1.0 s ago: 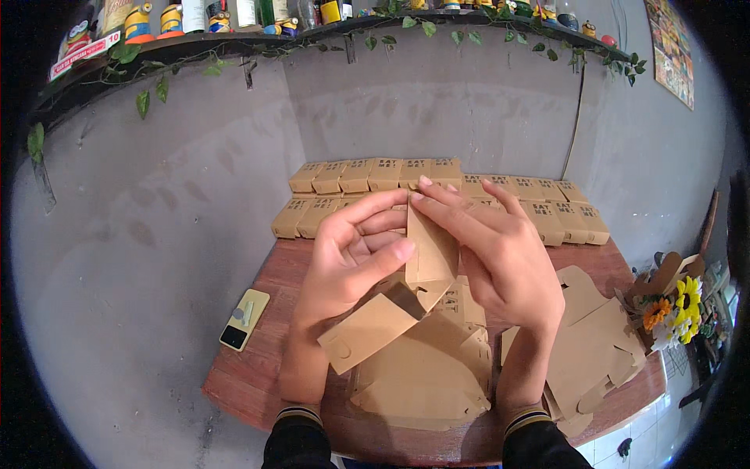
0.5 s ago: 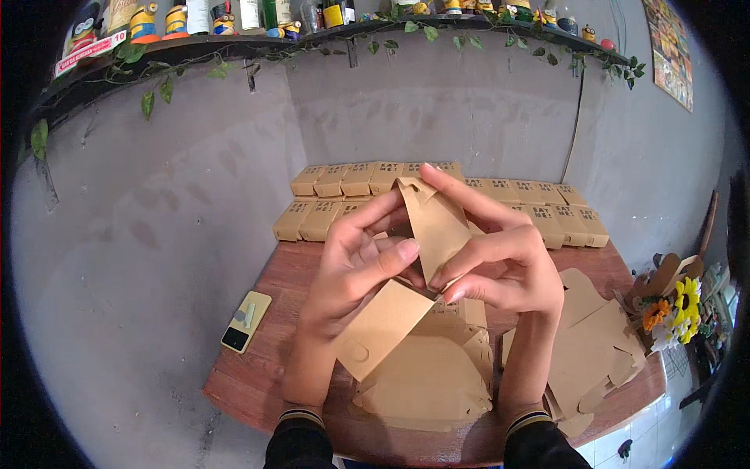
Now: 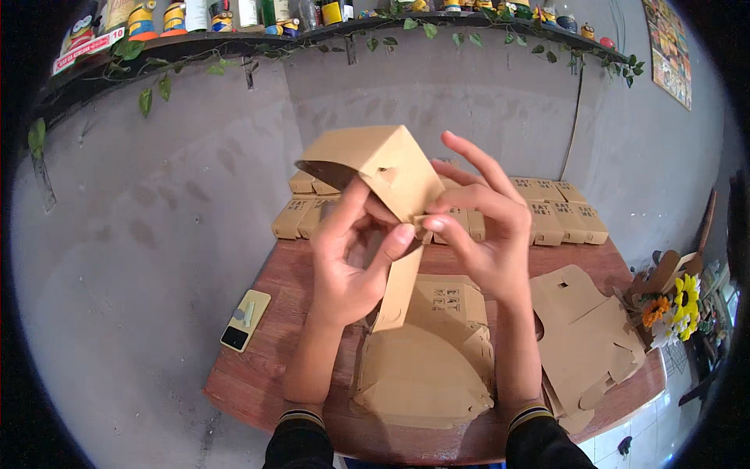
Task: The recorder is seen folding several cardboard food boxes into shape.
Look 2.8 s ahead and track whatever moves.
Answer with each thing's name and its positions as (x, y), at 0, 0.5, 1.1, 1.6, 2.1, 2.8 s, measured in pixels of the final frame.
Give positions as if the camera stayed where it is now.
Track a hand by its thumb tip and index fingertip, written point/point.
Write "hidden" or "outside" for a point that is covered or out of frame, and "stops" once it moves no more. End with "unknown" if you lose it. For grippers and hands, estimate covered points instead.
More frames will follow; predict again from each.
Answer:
brown cardboard food box: (381, 193) (375, 189) (377, 204) (369, 206) (421, 209) (401, 195)
left hand: (411, 226)/(381, 156) (400, 215)/(364, 157) (425, 262)/(413, 193) (424, 244)/(424, 202) (380, 232)/(365, 178) (351, 253)/(304, 161)
right hand: (423, 222)/(431, 204) (413, 205)/(426, 201) (411, 234)/(439, 189) (405, 233)/(420, 162) (468, 202)/(472, 151) (464, 234)/(458, 149)

